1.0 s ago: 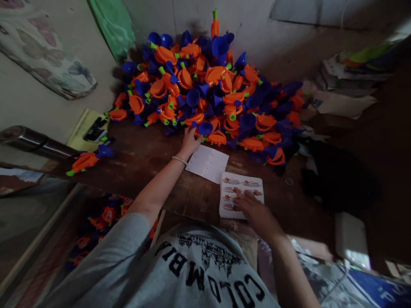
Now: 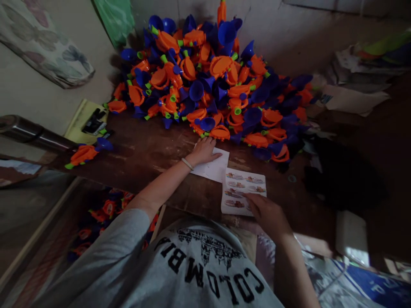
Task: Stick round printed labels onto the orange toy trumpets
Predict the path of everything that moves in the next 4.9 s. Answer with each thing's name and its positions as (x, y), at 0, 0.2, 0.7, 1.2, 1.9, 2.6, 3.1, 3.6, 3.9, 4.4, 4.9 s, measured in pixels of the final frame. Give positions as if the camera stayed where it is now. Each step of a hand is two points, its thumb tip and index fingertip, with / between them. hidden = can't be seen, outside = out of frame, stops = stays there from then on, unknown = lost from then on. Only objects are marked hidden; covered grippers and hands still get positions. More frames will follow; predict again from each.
sheet of printed labels: (244, 189) (245, 186) (242, 170) (249, 171) (246, 182) (242, 173) (256, 169) (260, 167) (255, 175) (243, 168) (243, 168)
orange toy trumpet with blue bell: (196, 115) (196, 115) (196, 115) (196, 115) (196, 115) (196, 115) (196, 115) (196, 115) (196, 115) (197, 113) (201, 103)
oval printed label: hidden hidden hidden hidden hidden (254, 165) (261, 169) (261, 174) (258, 180) (251, 192) (262, 171)
oval printed label: hidden hidden hidden hidden hidden hidden hidden hidden (229, 213) (233, 193) (233, 184)
left hand: (222, 153)/(216, 146) (226, 151)/(222, 150) (222, 169)/(229, 160) (225, 179)/(228, 172) (223, 164)/(221, 170) (236, 165)/(229, 170) (251, 172)/(238, 172) (253, 175)/(239, 173) (243, 166)/(235, 164) (194, 126)/(197, 109) (196, 106)/(196, 107)
right hand: (249, 199)/(241, 196) (262, 199)/(253, 194) (267, 190)/(267, 173) (257, 184)/(256, 180) (224, 213)/(220, 220) (252, 184)/(249, 177) (253, 184)/(253, 181) (254, 184)/(255, 180) (243, 222)/(238, 228) (240, 197)/(260, 194) (246, 192)/(280, 178)

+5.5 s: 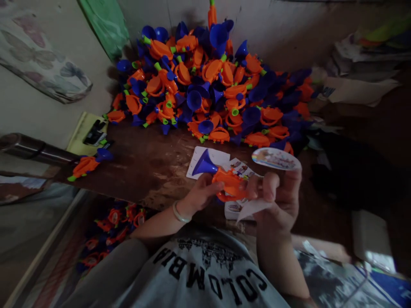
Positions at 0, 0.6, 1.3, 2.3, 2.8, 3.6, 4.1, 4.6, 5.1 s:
orange toy trumpet with blue bell: (228, 183) (228, 174) (231, 172) (236, 173) (235, 171) (232, 167) (231, 165) (231, 164) (235, 169)
oval printed label: (275, 159) (268, 154) (265, 155) (277, 153) (271, 143) (253, 172) (242, 173) (241, 173) (239, 175)
oval printed label: (253, 208) (238, 181) (237, 180) (234, 181) (231, 178) hidden hidden hidden hidden
left hand: (227, 186)/(226, 172) (235, 196)/(226, 163) (235, 190)/(228, 162) (232, 192)/(229, 166) (226, 180)/(225, 162) (227, 187)/(220, 159) (228, 188)/(220, 161) (227, 182)/(221, 162) (230, 190)/(227, 170)
right hand: (262, 201)/(287, 161) (240, 180)/(283, 161) (238, 180)/(279, 162) (244, 178)/(286, 160) (251, 171)/(286, 149) (248, 176)/(265, 171) (237, 178)/(253, 173) (236, 180)/(251, 174) (248, 169)/(249, 169)

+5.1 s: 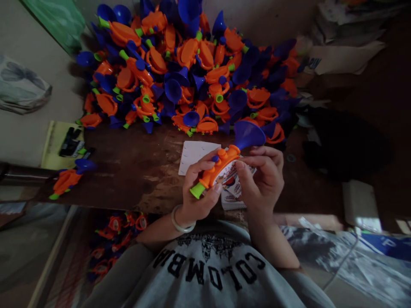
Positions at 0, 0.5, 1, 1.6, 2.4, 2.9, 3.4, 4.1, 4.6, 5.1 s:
sheet of printed labels: (232, 181) (232, 181) (232, 181) (234, 153) (224, 153) (211, 159) (232, 164) (229, 172) stops
orange toy trumpet with blue bell: (220, 166) (220, 166) (176, 163) (139, 162) stops
orange toy trumpet with blue bell: (182, 123) (182, 123) (182, 123) (182, 123) (182, 123) (182, 123) (182, 123) (175, 123) (182, 154) (211, 175)
oval printed label: (226, 171) (226, 172) (173, 165) (139, 161) stops
oval printed label: hidden hidden hidden hidden hidden (241, 151) (244, 160) (247, 176) (263, 134) (244, 131)
oval printed label: hidden hidden hidden hidden hidden hidden (220, 214) (225, 188) (247, 182) (223, 183)
left hand: (221, 186)/(214, 167) (220, 186)/(214, 167) (181, 178)/(179, 165) (202, 180)/(187, 150) (212, 164)/(213, 157) (210, 159)/(209, 150) (234, 162)/(233, 160) (179, 122)/(170, 120) (185, 161)/(181, 150) (217, 192)/(215, 159)
right hand: (237, 161)/(238, 160) (236, 158)/(239, 159) (241, 153)/(255, 136) (253, 152)/(258, 143) (230, 181)/(226, 185) (234, 178)/(244, 167) (236, 212)/(233, 221) (234, 191)/(251, 180) (250, 177)/(267, 150) (230, 172)/(257, 146)

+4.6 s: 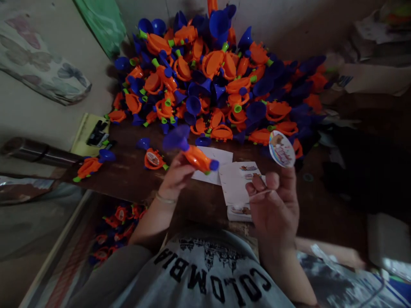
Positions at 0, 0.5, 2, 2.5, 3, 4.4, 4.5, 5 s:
orange toy trumpet with blue bell: (196, 157) (224, 183) (243, 179) (247, 180) (250, 174) (240, 174) (241, 175) (250, 182)
oval printed label: (281, 149) (258, 147) (287, 149) (333, 139) (283, 152) (237, 182) (236, 183) (236, 186)
oval printed label: (259, 195) (235, 192) (232, 185) (236, 185) hidden hidden hidden hidden
left hand: (198, 165)/(194, 153) (226, 200)/(228, 167) (231, 194)/(228, 175) (230, 196)/(227, 172) (241, 204)/(233, 170) (227, 191)/(223, 180) (227, 193)/(223, 181) (225, 194)/(222, 186)
right hand: (263, 190)/(284, 166) (243, 183)/(274, 161) (245, 178)/(290, 165) (251, 171)/(305, 159) (235, 189)/(275, 174) (244, 179)/(248, 181) (243, 178)/(247, 179) (236, 173)/(284, 149)

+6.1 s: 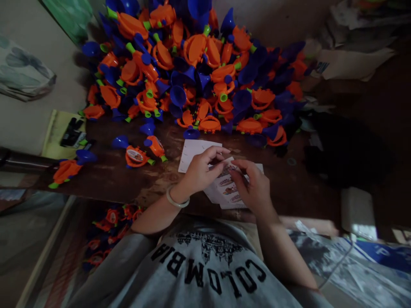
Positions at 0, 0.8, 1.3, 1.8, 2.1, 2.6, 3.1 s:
sheet of printed labels: (223, 181) (230, 180) (222, 182) (232, 170) (232, 171) (227, 176) (227, 176)
orange toy trumpet with blue bell: (187, 121) (187, 121) (187, 121) (187, 121) (187, 121) (179, 110) (240, 159)
oval printed label: hidden (231, 173) (249, 148) (246, 165) (257, 166) (285, 167) (305, 125)
oval printed label: hidden hidden hidden hidden (248, 196) (259, 191) (268, 194)
left hand: (226, 163)/(229, 154) (227, 168)/(226, 161) (224, 158)/(221, 150) (235, 160)/(234, 154) (240, 145)/(244, 141) (177, 113)/(178, 112) (206, 187)/(229, 158)
right hand: (233, 171)/(230, 165) (232, 185)/(224, 186) (233, 182)/(240, 166) (244, 179)/(238, 177) (248, 199)/(249, 206) (251, 192)/(300, 191) (269, 187)/(293, 146)

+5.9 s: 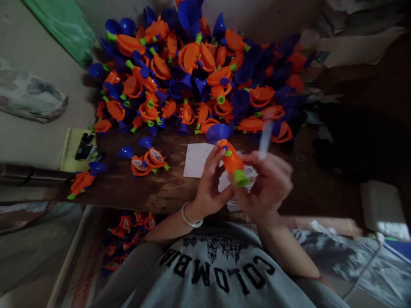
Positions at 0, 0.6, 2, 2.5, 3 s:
sheet of printed labels: (230, 182) (230, 182) (230, 182) (229, 173) (226, 173)
orange toy trumpet with blue bell: (231, 160) (225, 166) (222, 167) (141, 153) (140, 154)
oval printed label: (266, 137) (225, 174) (224, 174) (169, 160) (139, 153)
left hand: (238, 189)/(222, 156) (223, 187)/(217, 165) (220, 184)/(218, 176) (158, 164)/(153, 151) (228, 163)/(222, 147)
right hand: (232, 176)/(252, 155) (240, 169)/(245, 167) (232, 163)/(259, 134) (238, 173)/(244, 155) (237, 175)/(243, 156)

